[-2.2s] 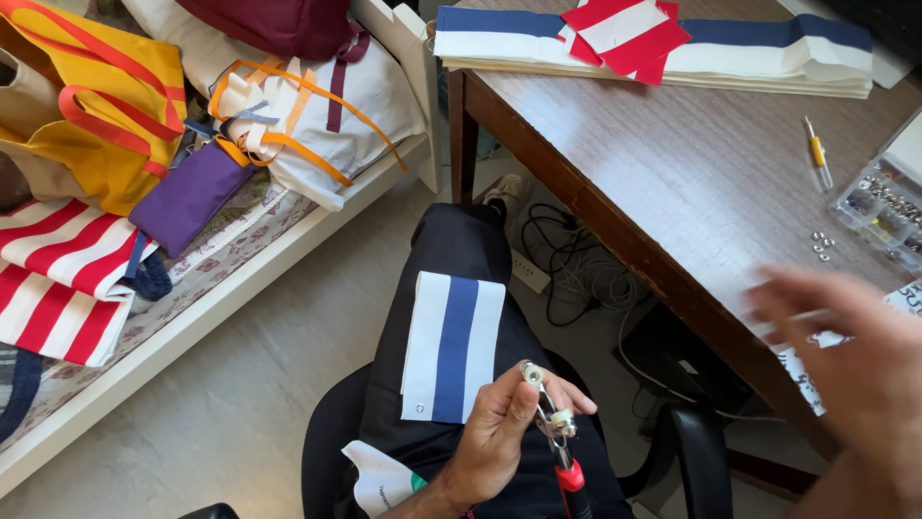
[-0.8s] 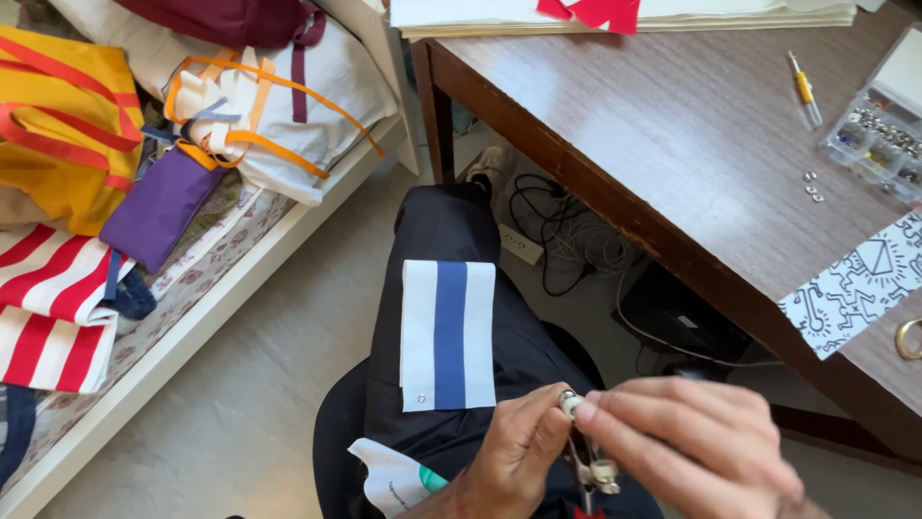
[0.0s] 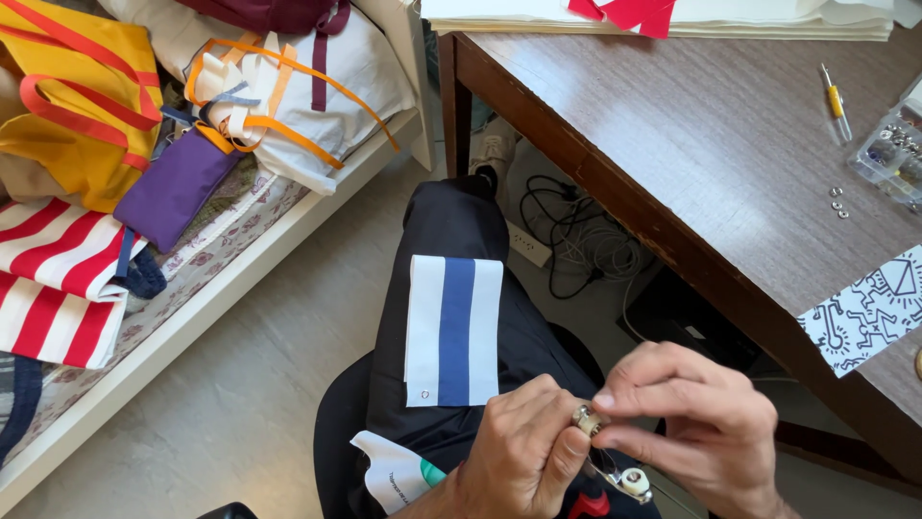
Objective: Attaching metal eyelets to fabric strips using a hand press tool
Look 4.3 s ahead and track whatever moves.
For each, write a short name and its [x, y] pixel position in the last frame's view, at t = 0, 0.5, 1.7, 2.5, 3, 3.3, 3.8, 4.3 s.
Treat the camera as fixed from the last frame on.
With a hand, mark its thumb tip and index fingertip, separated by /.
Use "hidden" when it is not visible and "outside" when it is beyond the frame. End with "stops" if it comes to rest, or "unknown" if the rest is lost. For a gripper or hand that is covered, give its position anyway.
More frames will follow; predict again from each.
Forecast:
red-handled eyelet press pliers: [596, 470] [600, 475] [565, 450] [577, 402] [574, 397] [580, 395] [598, 392] [599, 393]
small metal eyelet ring: [585, 418] [596, 430] [559, 386] [545, 381] [547, 380] [558, 385] [589, 406] [594, 416]
small metal eyelet stud: [843, 213] [843, 213] [843, 213] [768, 314] [714, 388] [705, 389] [682, 387] [680, 395]
left hand: [581, 434]/[587, 434] [587, 442]/[580, 440] [542, 392]/[578, 426] [538, 392]/[564, 385] [540, 390]/[564, 383] [550, 399]/[569, 382] [587, 419]/[592, 384] [590, 428]/[594, 396]
right hand: [591, 440]/[601, 399] [598, 445]/[583, 417] [827, 238]/[851, 217] [726, 312]/[739, 305] [706, 400]/[699, 399] [687, 398]/[680, 403] [653, 404]/[657, 396] [626, 413]/[655, 411]

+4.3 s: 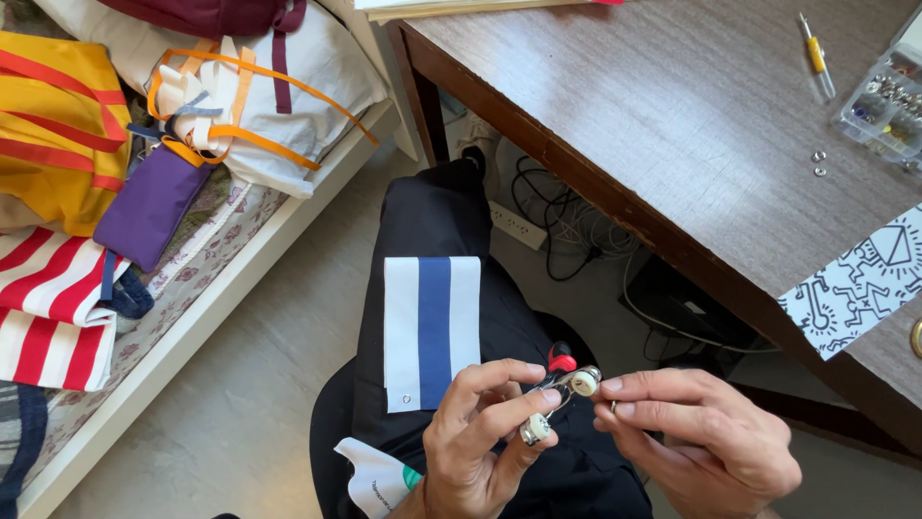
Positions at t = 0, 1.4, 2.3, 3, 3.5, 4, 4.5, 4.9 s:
red-handled eyelet press pliers: [558, 395] [554, 376] [551, 373] [566, 387] [555, 372] [553, 373] [554, 371] [531, 371]
small metal eyelet ring: [540, 425] [534, 404] [532, 401] [573, 432] [585, 420] [587, 427] [573, 412] [505, 379]
small metal eyelet stud: [612, 408] [603, 367] [613, 376] [615, 375] hidden hidden hidden hidden
left hand: [547, 433]/[554, 397] [544, 410]/[547, 377] [542, 404]/[545, 375] [568, 414]/[576, 393] [558, 381]/[578, 385] [590, 393]/[577, 392] [564, 393]/[568, 375] [519, 386]/[522, 365]
right hand: [591, 412]/[620, 409] [585, 413]/[587, 379] [589, 420]/[598, 404] [600, 401]/[613, 412] [588, 382]/[599, 379] [587, 386]/[594, 345] [581, 382]/[578, 346] [549, 390]/[540, 337]

